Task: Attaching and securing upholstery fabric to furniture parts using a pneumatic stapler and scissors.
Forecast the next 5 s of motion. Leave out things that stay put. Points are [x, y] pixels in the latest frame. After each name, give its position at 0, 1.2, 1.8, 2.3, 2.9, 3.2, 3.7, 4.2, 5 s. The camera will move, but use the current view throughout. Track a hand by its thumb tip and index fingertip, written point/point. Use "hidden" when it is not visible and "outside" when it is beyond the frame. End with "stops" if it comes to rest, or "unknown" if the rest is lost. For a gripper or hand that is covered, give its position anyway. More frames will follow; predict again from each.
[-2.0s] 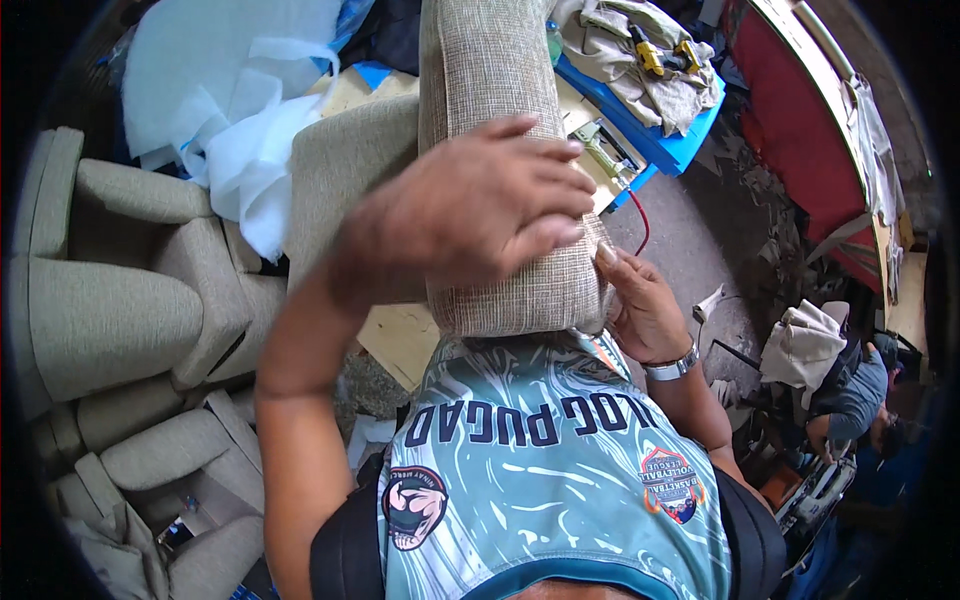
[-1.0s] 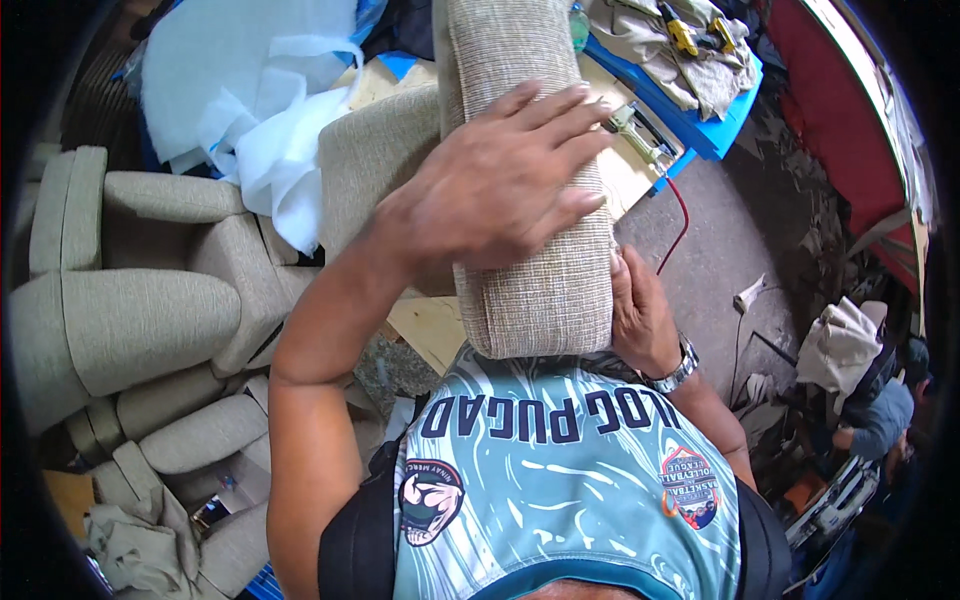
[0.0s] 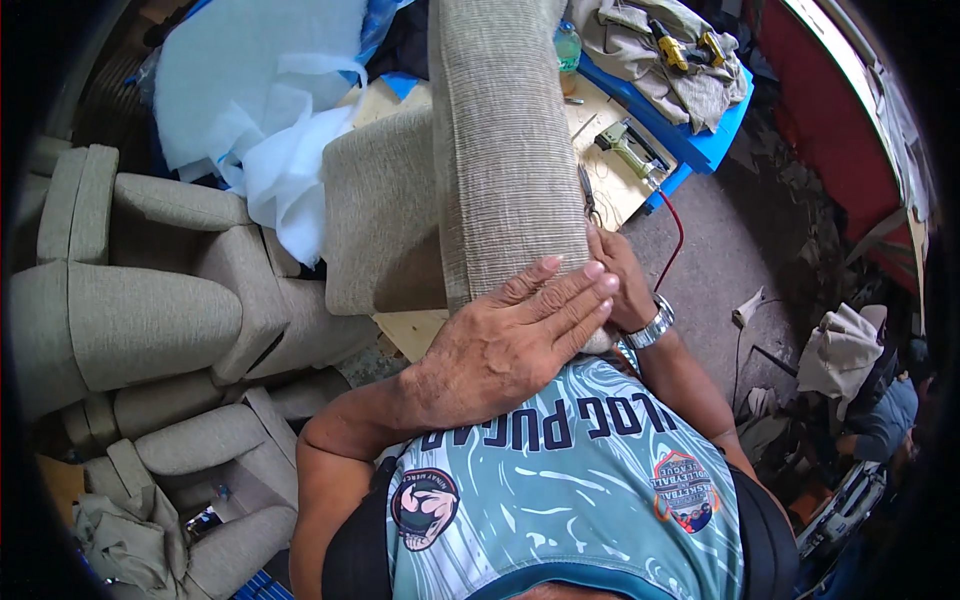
beige upholstered chair section: [480, 172] [466, 157] [476, 168] [470, 172] [495, 190] [486, 173] [475, 185] stops
green pneumatic stapler: [630, 151] [630, 151] [630, 151] [630, 151] [630, 151] [630, 151] [630, 151] [628, 129] [637, 152]
left hand: [558, 353]/[602, 305] [602, 335]/[598, 225] [584, 360]/[594, 243] [358, 169]/[366, 142] [456, 39]/[414, 20] [567, 129]/[532, 74] [591, 246]/[587, 180] [585, 198]/[584, 137] [580, 198]/[578, 137]
right hand: [582, 215]/[553, 240] [596, 173]/[564, 204] [569, 253]/[560, 242] [531, 234]/[510, 243] [569, 232]/[535, 247] [594, 227]/[586, 260] [593, 244]/[589, 263] [645, 155]/[653, 137] [655, 168]/[661, 162]

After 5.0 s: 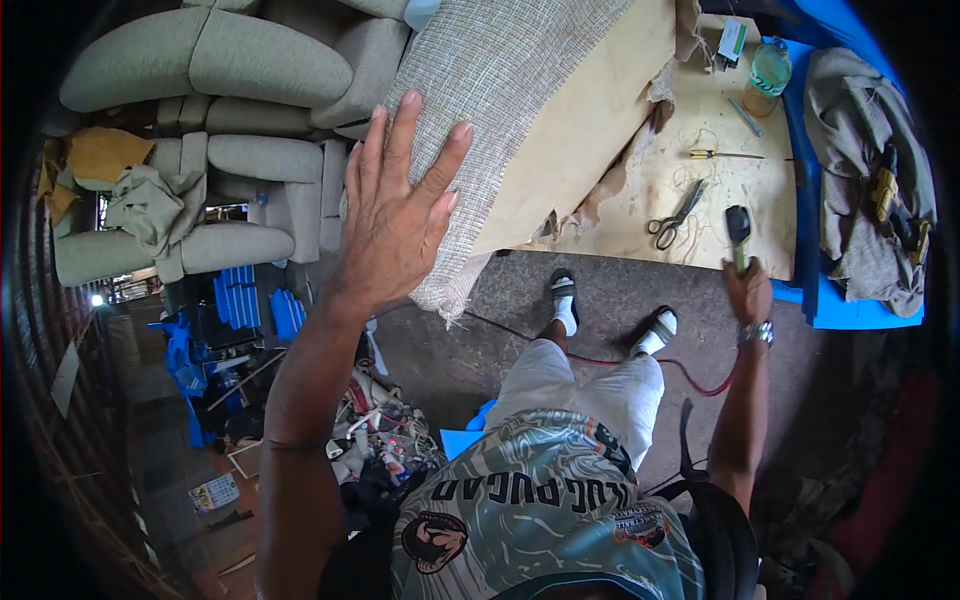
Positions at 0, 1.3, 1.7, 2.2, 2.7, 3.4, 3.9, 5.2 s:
beige upholstered chair section: [510, 120] [509, 123] [506, 128] [525, 129] [521, 90] stops
green pneumatic stapler: [738, 235] [520, 264] [504, 280] [636, 340] [727, 418] [728, 414] [811, 440] [568, 507]
strip of staples: [744, 117] [744, 117] [744, 117] [744, 117] [744, 117] hidden hidden [466, 486]
left hand: [449, 195]/[475, 133] [441, 219]/[463, 142] [439, 243]/[459, 150] [470, 263]/[462, 177] [721, 314]/[734, 277] [753, 140]/[757, 138] [777, 397]/[791, 364] [389, 502]/[404, 491]
right hand: [727, 266]/[743, 269] [524, 297]/[526, 249] [512, 313]/[513, 266] [637, 383]/[661, 357] [709, 441]/[733, 431] [716, 442]/[746, 417] [808, 458]/[808, 440] [560, 574]/[546, 512]

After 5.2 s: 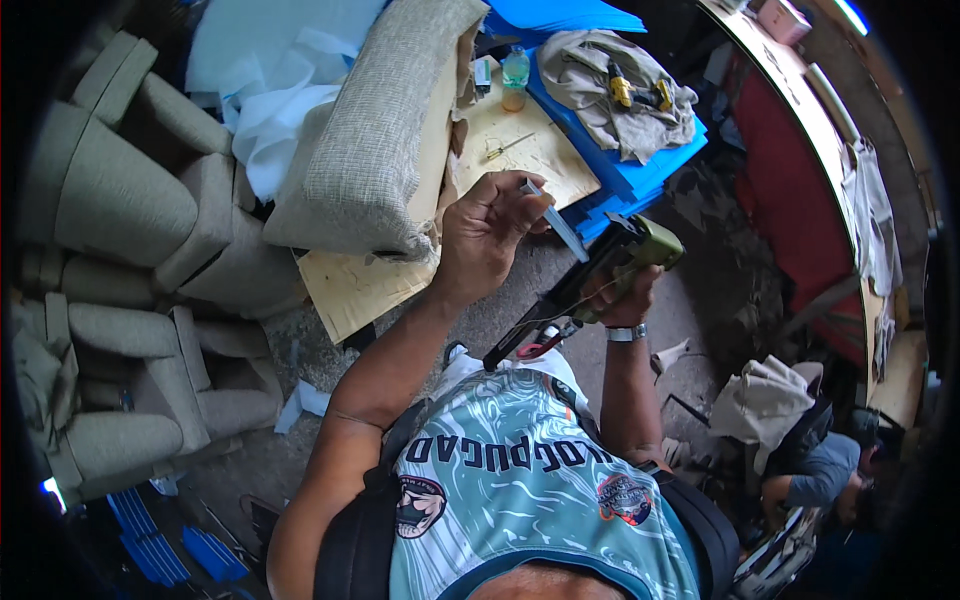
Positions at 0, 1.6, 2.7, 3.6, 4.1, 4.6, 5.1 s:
beige upholstered chair section: [378, 135] [378, 135] [378, 135] [378, 135] [378, 135] [396, 140] [394, 149]
green pneumatic stapler: [612, 267] [668, 193] [671, 210] [645, 205] [490, 210] [478, 168] [550, 167]
left hand: [541, 205]/[541, 184] [652, 224]/[652, 221] [433, 414]/[421, 411] [607, 236]/[589, 213] [316, 239]/[324, 203] [343, 89]/[336, 82] [373, 111]/[357, 91]
right hand: [663, 274]/[606, 253] [688, 202]/[640, 186] [702, 210]/[662, 197] [682, 218]/[625, 199] [489, 224]/[491, 231] [469, 198]/[482, 188] [540, 189]/[540, 164]

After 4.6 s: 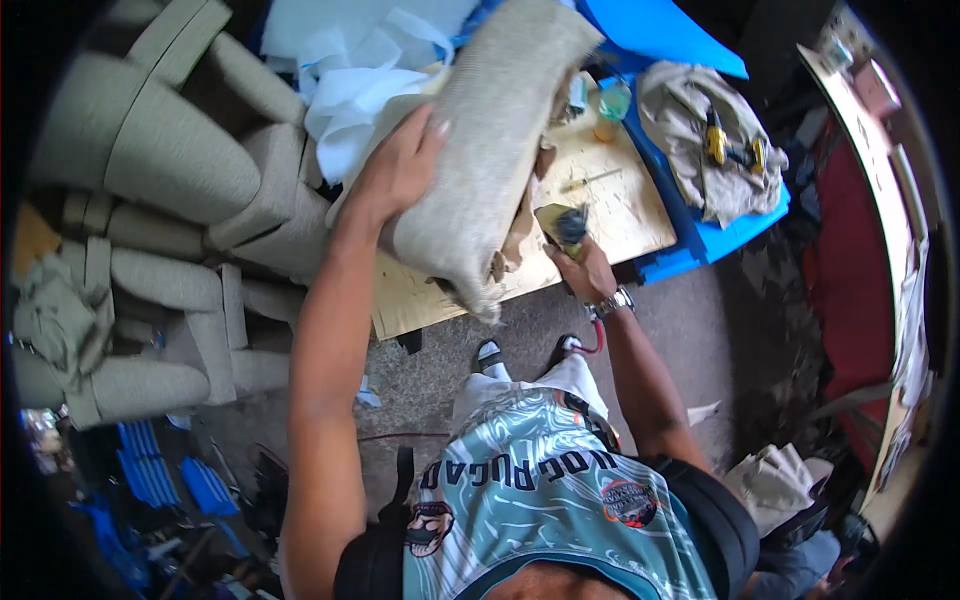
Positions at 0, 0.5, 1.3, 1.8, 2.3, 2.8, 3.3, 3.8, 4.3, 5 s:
beige upholstered chair section: [480, 165] [474, 177] [477, 164] [503, 180] [481, 182] [462, 161] [454, 169] [459, 192] stops
green pneumatic stapler: [564, 229] [630, 216] [620, 230] [620, 230] [620, 230] [620, 230] [620, 230] [615, 202] [625, 220] [568, 259]
left hand: [434, 128]/[426, 111] [465, 161]/[449, 129] [396, 199]/[416, 190] [421, 223]/[414, 183] [471, 108]/[474, 72] [494, 227]/[500, 167] [491, 222]/[500, 168] [513, 207]/[538, 153] [506, 244]/[543, 162] [497, 272]/[542, 189]
right hand: [549, 257]/[564, 246] [616, 236]/[621, 210] [513, 206]/[498, 218] [504, 211]/[513, 225] [506, 209]/[494, 227] [513, 216]/[491, 238] [495, 218]/[492, 237] [615, 214]/[628, 203] [623, 238]/[631, 220] [554, 289]/[550, 263]

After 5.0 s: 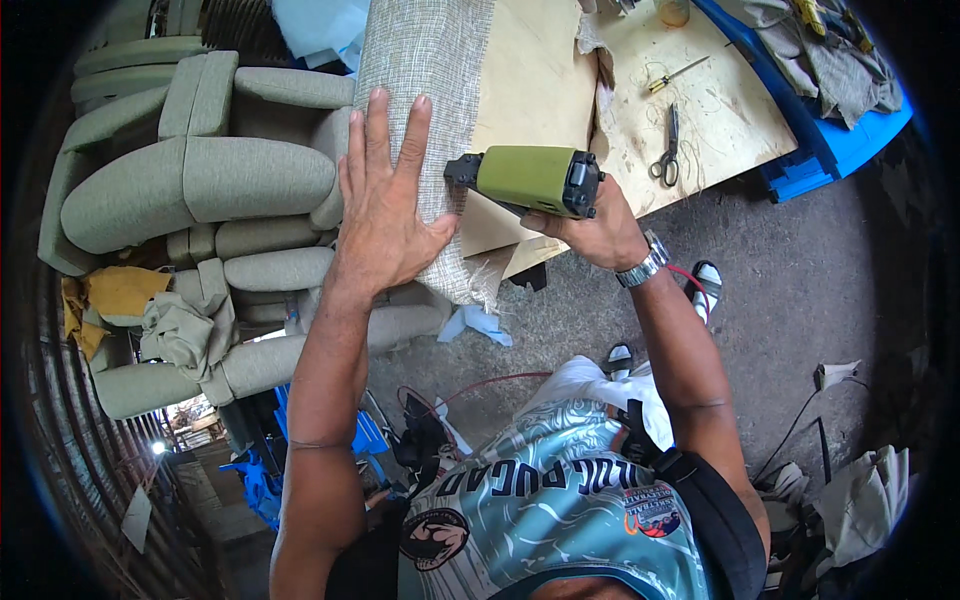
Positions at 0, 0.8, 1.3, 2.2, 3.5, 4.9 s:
beige upholstered chair section: [473, 120] [483, 136] [481, 11] [350, 26] [387, 112] [429, 144]
green pneumatic stapler: [528, 180] [520, 250] [729, 134] [726, 122] stops
left hand: [447, 214]/[429, 102] [459, 236]/[427, 111] [428, 141]/[403, 60] [286, 105]/[320, 65] [366, 200]/[379, 178] [271, 222]/[290, 222]
right hand: [527, 224]/[522, 187] [527, 288]/[525, 251] [719, 164]/[724, 124] outside [368, 72]/[370, 75] [410, 36]/[421, 61]

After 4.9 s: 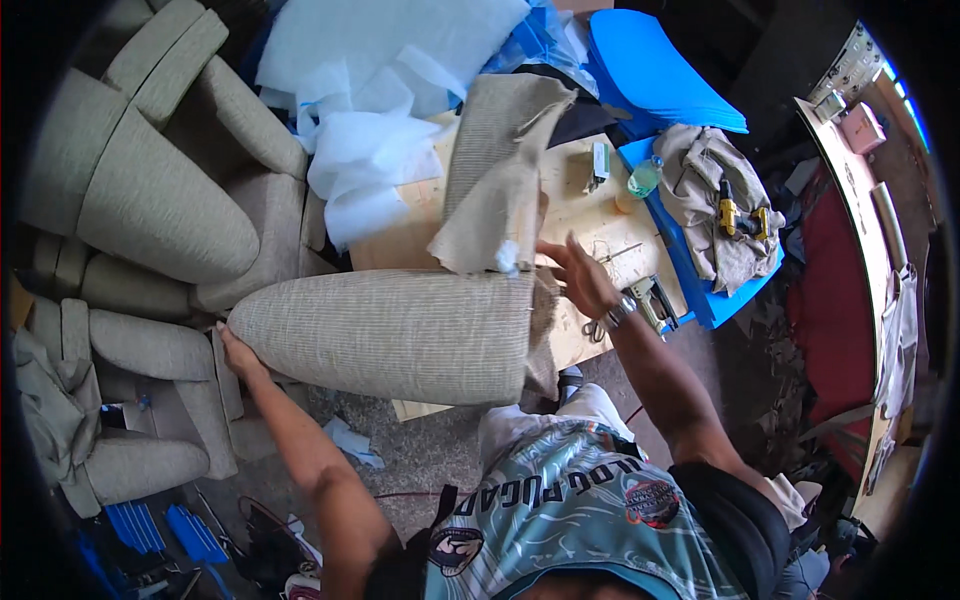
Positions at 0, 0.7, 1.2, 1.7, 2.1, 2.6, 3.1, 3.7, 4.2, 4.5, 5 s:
beige upholstered chair section: [442, 292] [472, 291] [482, 293] [481, 291] [479, 298] [470, 309] [424, 274] [431, 280] [439, 281] [454, 257] [454, 257]
left hand: [219, 317]/[232, 321] [502, 338]/[480, 288] [477, 306]/[471, 290] [464, 194]/[457, 190] [440, 228]/[437, 228] [425, 227]/[422, 228] [551, 344]/[562, 295] [520, 293]/[502, 283] [543, 317]/[524, 304] [432, 449]/[421, 440] [337, 477]/[335, 474]
right hand: [574, 232]/[539, 241] [530, 294]/[509, 287] [599, 258]/[585, 274] [546, 264]/[548, 292] [540, 302]/[551, 318] [542, 311]/[549, 323] [562, 336]/[572, 339] [619, 292]/[618, 297] [699, 213]/[705, 197] [500, 341]/[506, 298] [243, 408]/[236, 369]

